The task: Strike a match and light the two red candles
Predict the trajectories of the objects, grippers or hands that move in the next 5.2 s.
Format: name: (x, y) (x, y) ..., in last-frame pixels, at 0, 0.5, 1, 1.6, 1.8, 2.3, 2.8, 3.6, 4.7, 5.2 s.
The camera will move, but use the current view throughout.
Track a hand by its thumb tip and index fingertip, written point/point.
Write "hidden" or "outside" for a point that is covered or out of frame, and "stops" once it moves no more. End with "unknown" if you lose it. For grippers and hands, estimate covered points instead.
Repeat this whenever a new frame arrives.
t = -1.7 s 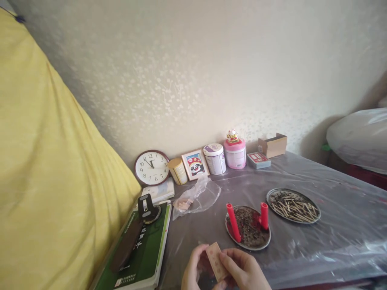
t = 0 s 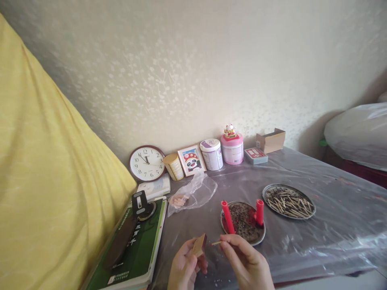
small brown matchbox: (199, 246) (200, 247) (200, 248) (176, 235) (172, 234) stops
wooden match: (216, 242) (212, 250) (210, 255) (217, 237) (218, 236) (221, 236) (220, 235) (219, 234) (223, 221) (239, 200)
left hand: (192, 256)/(201, 241) (196, 256)/(203, 241) (196, 257)/(204, 243) (169, 240)/(178, 232) (165, 236)/(175, 227) stops
right hand: (222, 245)/(219, 242) (217, 253)/(215, 252) (217, 262)/(212, 262) (225, 239)/(223, 241) (226, 237)/(224, 243) (228, 236)/(226, 246) (228, 233)/(226, 241) (229, 234)/(225, 236) (232, 223)/(229, 224) (250, 206)/(248, 207)

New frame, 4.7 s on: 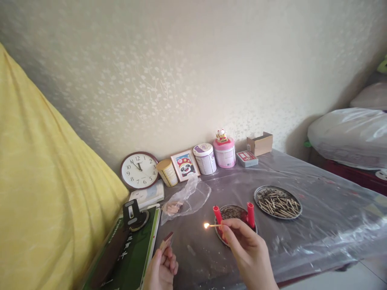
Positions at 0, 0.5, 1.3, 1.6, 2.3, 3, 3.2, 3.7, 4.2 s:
wooden match: (214, 226) (229, 204) (222, 206) (222, 205) (223, 206) (256, 203) stops
right hand: (222, 227)/(220, 228) (238, 209)/(238, 210) (230, 211)/(229, 213) (230, 210)/(229, 212) (230, 210)/(229, 213) (267, 208)/(265, 209) (272, 209)/(270, 211) (266, 209)/(264, 211) (267, 208)/(265, 209)

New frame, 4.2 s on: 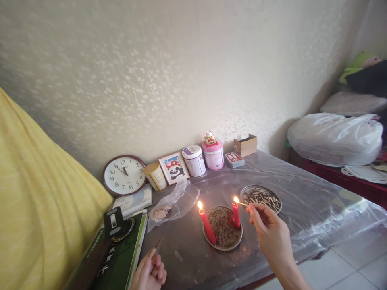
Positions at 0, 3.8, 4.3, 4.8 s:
right hand: (249, 207)/(248, 208) (269, 198)/(267, 200) (250, 184)/(253, 187) (270, 173)/(269, 176)

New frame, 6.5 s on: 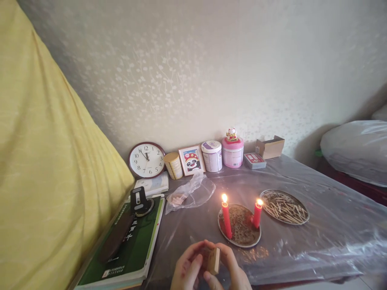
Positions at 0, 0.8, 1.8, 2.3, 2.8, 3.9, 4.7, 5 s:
small brown matchbox: (213, 261) (210, 252) (209, 259) (208, 259) (208, 255) (206, 262) (208, 258) (202, 253)
left hand: (202, 254)/(205, 243) (206, 263)/(202, 246) (200, 251)/(203, 245) (200, 251)/(204, 247) (192, 246)/(195, 240) (219, 274)/(216, 254) (211, 268)/(204, 240) (196, 254)/(190, 232)

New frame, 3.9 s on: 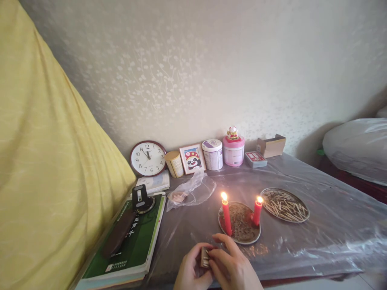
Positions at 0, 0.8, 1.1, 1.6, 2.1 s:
small brown matchbox: (206, 258) (208, 254) (202, 249) (195, 246) (200, 251)
wooden match: hidden (220, 234) (221, 235) (212, 258) (211, 254)
left hand: (218, 269)/(216, 250) (211, 264)/(205, 237) (196, 250)/(191, 229) (199, 247)/(193, 226) (203, 254)/(199, 233)
right hand: (216, 259)/(209, 258) (222, 237)/(220, 244) (221, 237)/(218, 233) (212, 247)/(211, 254) (212, 254)/(212, 261)

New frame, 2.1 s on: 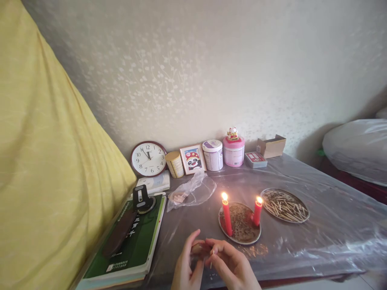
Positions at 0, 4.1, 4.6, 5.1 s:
small brown matchbox: (200, 251) hidden hidden (185, 241)

